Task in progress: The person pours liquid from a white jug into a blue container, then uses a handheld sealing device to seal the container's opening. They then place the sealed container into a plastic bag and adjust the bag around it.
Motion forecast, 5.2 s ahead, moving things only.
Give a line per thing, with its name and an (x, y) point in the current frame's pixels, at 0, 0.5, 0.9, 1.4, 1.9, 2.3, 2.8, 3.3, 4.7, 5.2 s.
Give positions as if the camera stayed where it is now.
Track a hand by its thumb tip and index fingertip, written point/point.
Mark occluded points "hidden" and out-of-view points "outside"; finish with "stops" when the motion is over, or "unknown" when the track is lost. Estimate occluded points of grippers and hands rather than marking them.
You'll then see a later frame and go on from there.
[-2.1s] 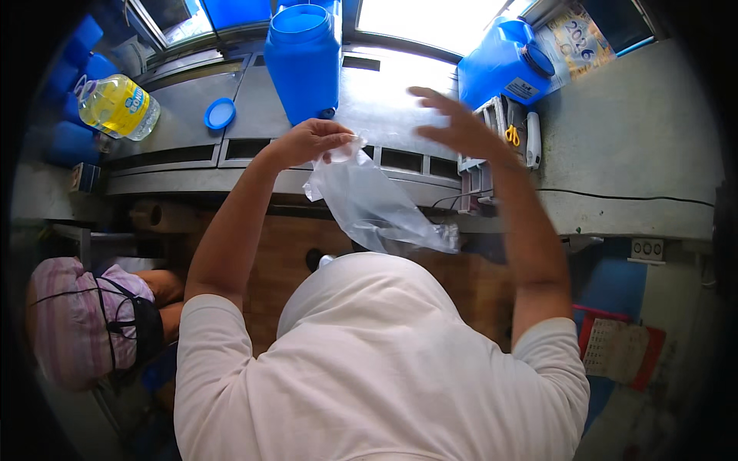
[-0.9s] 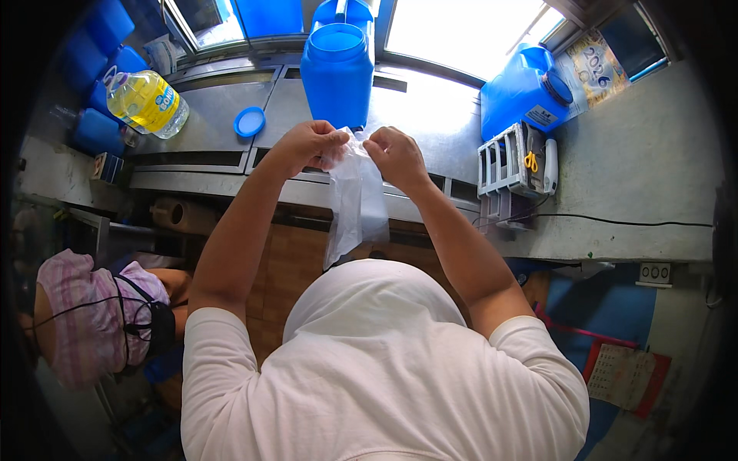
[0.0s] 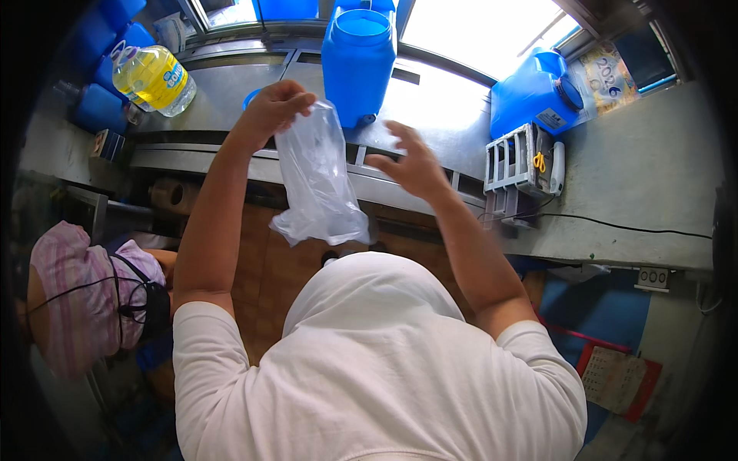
clear plastic bag: (316, 175) (300, 150) (308, 180) (445, 217) (443, 274) (447, 294) (407, 265) (381, 229) (372, 140) (380, 166)
left hand: (314, 97)/(306, 103) (237, 160)/(237, 160) (307, 119)/(270, 73) (378, 145)/(372, 147) (362, 278)/(361, 271) (371, 294)/(373, 280) (332, 266)/(332, 266) (303, 240)/(302, 229) (280, 129)/(290, 128) (296, 166)/(289, 167)
right hand: (379, 159)/(389, 136) (314, 115)/(308, 113) (344, 187)/(319, 190) (554, 177)/(551, 163) (508, 289)/(502, 286) (520, 261)/(516, 250) (491, 235)/(481, 236) (479, 204)/(467, 203) (448, 169)/(446, 162) (437, 191)/(438, 193)

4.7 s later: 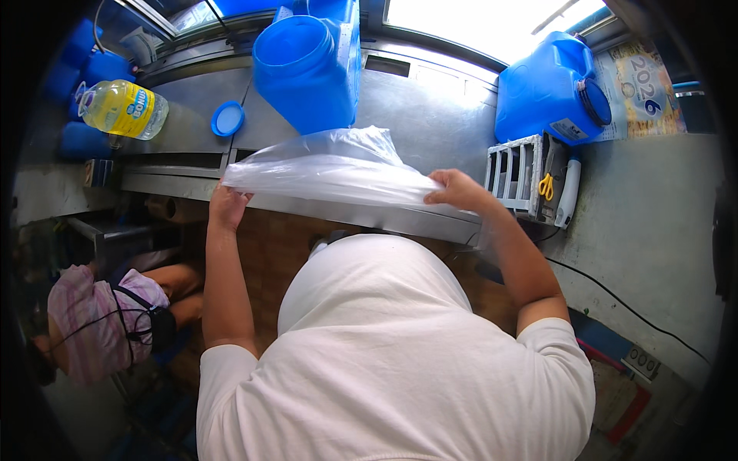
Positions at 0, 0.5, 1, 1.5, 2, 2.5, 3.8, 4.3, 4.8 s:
clear plastic bag: (334, 171) (354, 188) (331, 195) (319, 185) (301, 185) (323, 184) (323, 184) (321, 182) (317, 179)
open blue water container: (309, 69) (309, 69) (309, 69) (309, 69) (309, 69) (309, 69) (428, 84) (449, 124) (392, 146)
left hand: (234, 169)/(246, 163) (263, 195)/(259, 195) (252, 197)/(253, 197) (237, 192)/(235, 180) (208, 186)/(228, 174) (254, 189)/(262, 195) (284, 203)/(281, 190) (299, 201)/(290, 184) (297, 150)/(291, 149)
right hand: (428, 199)/(428, 188) (421, 214)/(424, 213) (412, 187)/(403, 188) (408, 170)/(399, 169) (422, 168)/(406, 164) (414, 115)/(418, 119) (455, 39)/(460, 40) (491, 97)/(494, 85) (570, 121)/(557, 71)

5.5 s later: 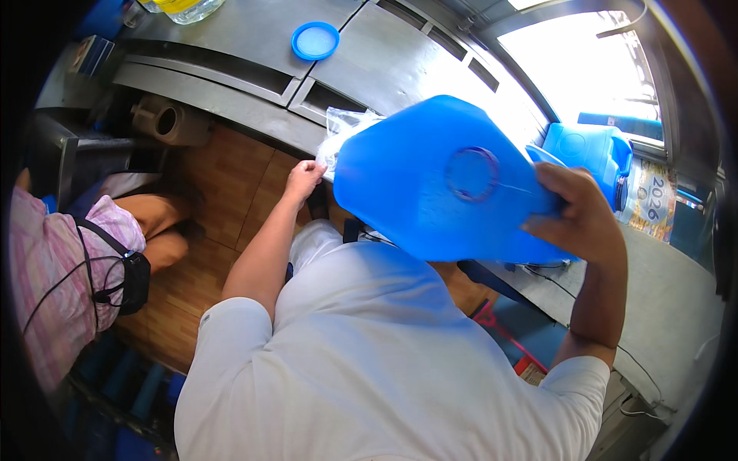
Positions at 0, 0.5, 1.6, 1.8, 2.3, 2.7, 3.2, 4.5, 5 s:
clear plastic bag: (340, 130) (325, 137) (439, 151) (429, 147) (433, 145) (446, 144) (461, 158) hidden hidden
open blue water container: (444, 184) (430, 134) (329, 116) (327, 119) (393, 118) (392, 110) (383, 140) (409, 123) (417, 124)
left hand: (326, 165)/(321, 167) (327, 157)/(322, 151) (314, 150)/(316, 147) (284, 129)/(274, 116) (413, 85)/(411, 60) (403, 88)/(401, 65) (400, 136)/(410, 122) (308, 111)/(306, 111) (309, 112)/(306, 111)
right hand: (528, 225)/(523, 182) (463, 142)/(455, 100) (416, 179)/(407, 177) (410, 175)/(400, 172) (408, 175)/(407, 174) (440, 159)/(440, 159) (466, 139)/(461, 140) (491, 156)/(490, 147) (507, 161)/(505, 159)

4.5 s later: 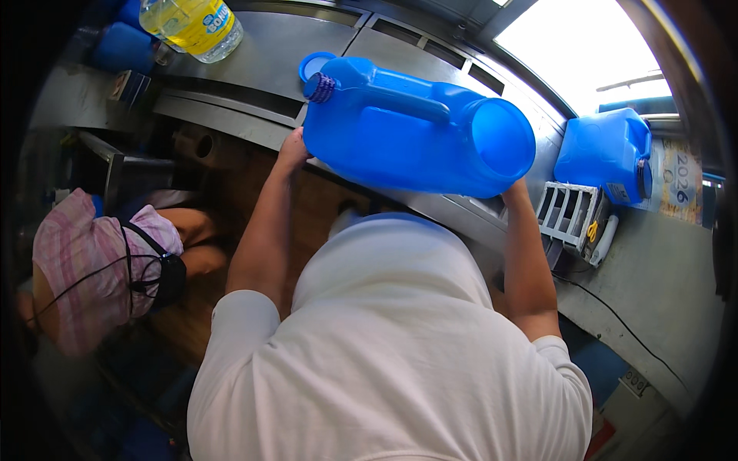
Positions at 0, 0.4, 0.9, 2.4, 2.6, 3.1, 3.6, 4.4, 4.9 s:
clear plastic bag: hidden hidden hidden (447, 143) (456, 150) (386, 137) (317, 130) (492, 138) (500, 109)
open blue water container: (409, 133) (413, 132) (414, 131) (377, 130) (390, 131) (424, 127) (395, 131) (553, 146) (548, 118)
left hand: (314, 130)/(313, 131) (310, 130)/(309, 130) (295, 92)/(289, 80) (302, 113)/(304, 96) (322, 110)/(326, 90) (401, 89)/(400, 56) (299, 116)/(326, 114) (425, 113)/(417, 122) (470, 106)/(453, 119)
right hand: (490, 153)/(490, 145) (508, 156)/(507, 155) (489, 158)/(487, 156) (453, 85)/(429, 92) (489, 101)/(460, 95) (540, 150)/(535, 127) (404, 106)/(398, 78) (625, 141)/(627, 124) (602, 119)/(603, 104)

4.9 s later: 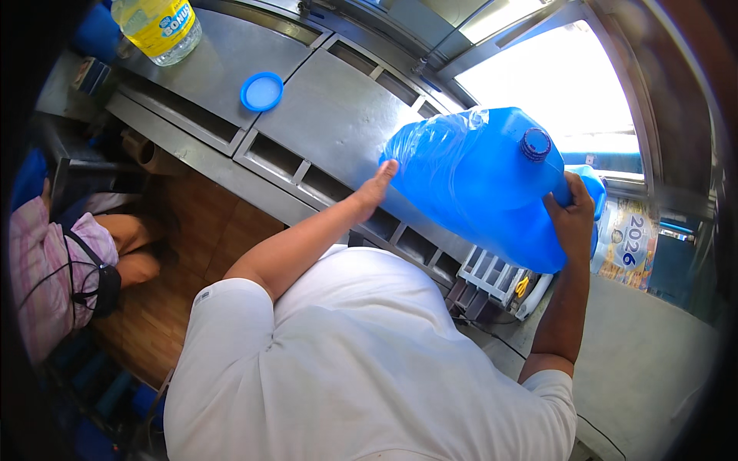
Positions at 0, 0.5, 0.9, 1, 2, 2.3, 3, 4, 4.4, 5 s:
clear plastic bag: (436, 164) (421, 151) (434, 167) (441, 170) (462, 156) (446, 173) (440, 170) (421, 135) (453, 221) (436, 196)
open blue water container: (484, 184) (462, 170) (470, 194) (473, 197) (484, 194) (479, 201) (474, 194) (474, 174) (494, 199) (506, 214)
left hand: (399, 162)/(385, 165) (398, 156)/(375, 134) (407, 177)/(391, 145) (407, 181)/(396, 147) (448, 205)/(434, 161) (445, 115)/(433, 111) (461, 108)/(449, 102) (434, 155)/(405, 131) (427, 133)/(428, 125) (498, 142)/(511, 116)
right hand: (548, 193)/(553, 177) (529, 187)/(537, 180) (531, 218)/(541, 217) (533, 226)/(543, 224) (547, 222)/(554, 223) (543, 228)/(552, 228) (536, 220)/(547, 212) (523, 177)/(532, 169) (561, 228)/(568, 222) (531, 232)/(524, 230)

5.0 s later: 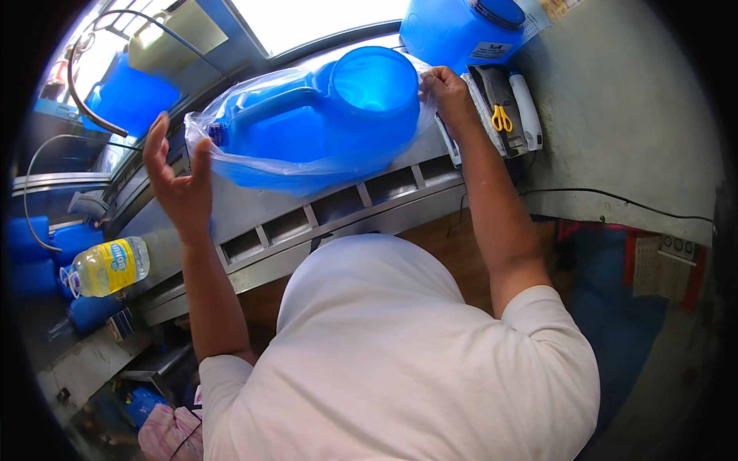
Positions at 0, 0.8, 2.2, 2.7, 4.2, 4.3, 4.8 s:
clear plastic bag: (309, 164) (270, 144) (256, 143) (291, 161) (275, 178) (264, 179) (229, 192)
open blue water container: (317, 124) (246, 159) (232, 153) (275, 132) (266, 144) stops
left hand: (208, 133)/(186, 117) (181, 202)/(175, 200) (173, 203)/(166, 209) (241, 131)/(227, 111) (185, 178)/(199, 160) (173, 181)/(185, 164) (141, 216)/(142, 205)
right hand: (422, 76)/(419, 81) (273, 117)/(281, 89) (341, 102)/(356, 107) (372, 52)/(371, 44) (370, 67)/(353, 79) (359, 71)/(341, 84) (266, 134)/(264, 102)

